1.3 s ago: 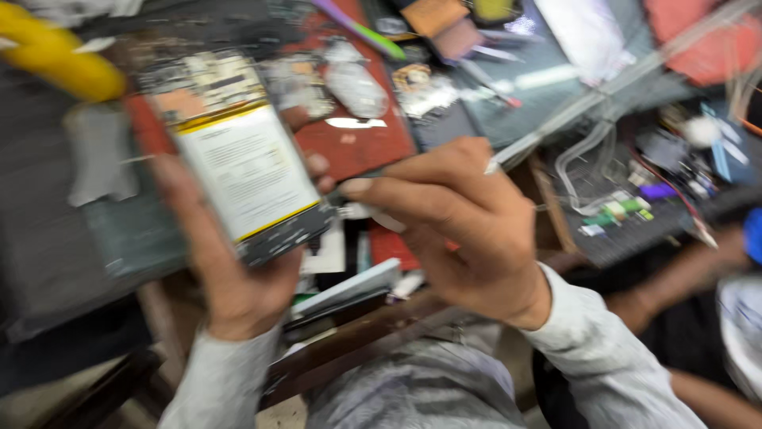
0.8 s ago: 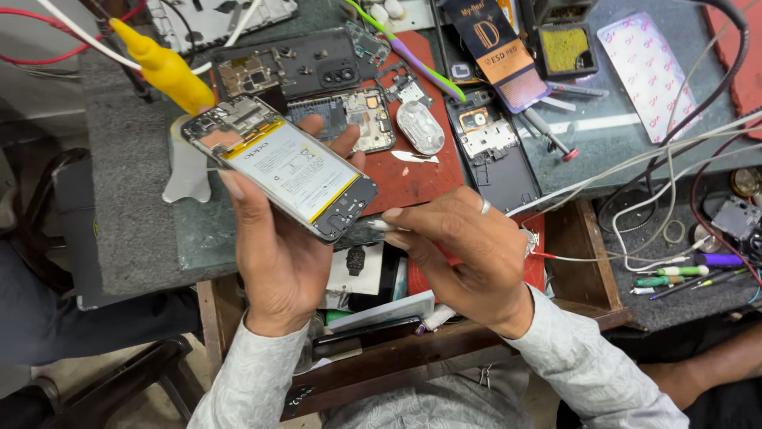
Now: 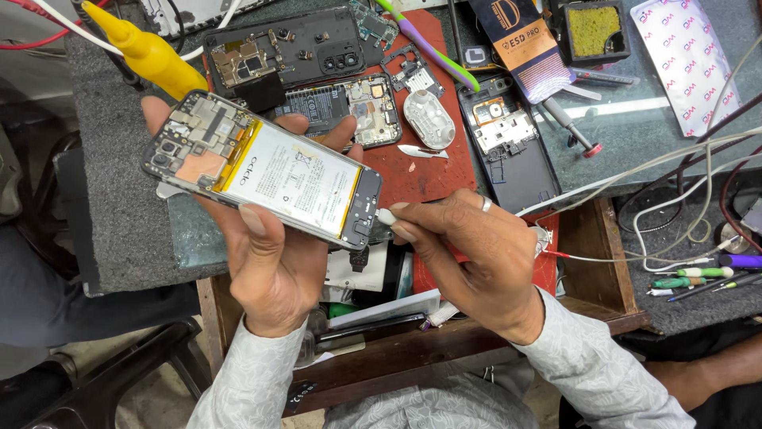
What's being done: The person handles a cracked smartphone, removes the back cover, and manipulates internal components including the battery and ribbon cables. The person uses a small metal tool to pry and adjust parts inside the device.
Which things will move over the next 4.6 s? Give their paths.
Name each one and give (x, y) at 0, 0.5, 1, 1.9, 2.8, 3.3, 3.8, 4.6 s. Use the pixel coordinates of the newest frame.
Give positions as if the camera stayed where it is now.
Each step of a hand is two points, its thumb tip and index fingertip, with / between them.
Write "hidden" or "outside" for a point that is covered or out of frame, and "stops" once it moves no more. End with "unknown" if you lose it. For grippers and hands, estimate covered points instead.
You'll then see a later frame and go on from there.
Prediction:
opened Oppo smartphone with exposed battery: (262, 169) (290, 171) (335, 178) (351, 189) (355, 194) (362, 193) (373, 196) (367, 199)
white USB charging cable with meter: (388, 218) (407, 249) (448, 289) stops
left hand: (251, 213)/(186, 128) (265, 221)/(240, 105) (323, 231)/(312, 137) (340, 244)/(339, 154) (338, 236)/(344, 126) (350, 243)/(353, 155) (366, 250)/(359, 163) (354, 255)/(354, 162)
right hand: (398, 227)/(403, 209) (410, 219)/(418, 208) (380, 148)/(368, 121) (393, 162)/(392, 126) (396, 172)/(389, 148) (388, 175)/(365, 149) (391, 180)/(382, 157) (384, 178)/(393, 128)

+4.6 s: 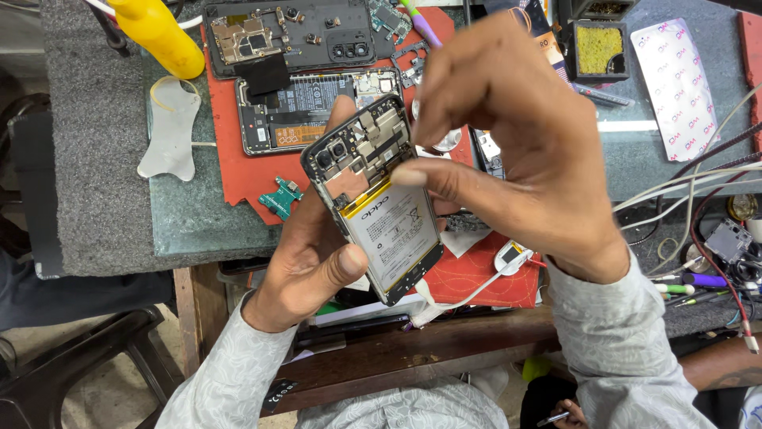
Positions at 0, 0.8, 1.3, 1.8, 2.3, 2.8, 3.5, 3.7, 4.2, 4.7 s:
opened Oppo smartphone with exposed battery: (373, 200) (372, 198) (354, 201) (358, 195) (358, 197) (355, 208) (362, 207) (363, 205) (346, 204) (351, 206)
left hand: (357, 261)/(359, 158) (356, 262)/(365, 165) (333, 259)/(332, 138) (343, 257)/(355, 158) (343, 259)/(353, 156) (336, 265)/(373, 143) (341, 265)/(381, 157) (343, 265)/(385, 161) (320, 262)/(325, 112) (336, 266)/(347, 129)
right hand: (400, 181)/(419, 129) (384, 181)/(383, 94) (371, 169)/(356, 91) (377, 156)/(359, 91) (375, 155)/(354, 81) (381, 166)/(361, 92) (384, 162)/(372, 94) (388, 163)/(380, 101) (394, 142)/(357, 88) (385, 156)/(356, 94)

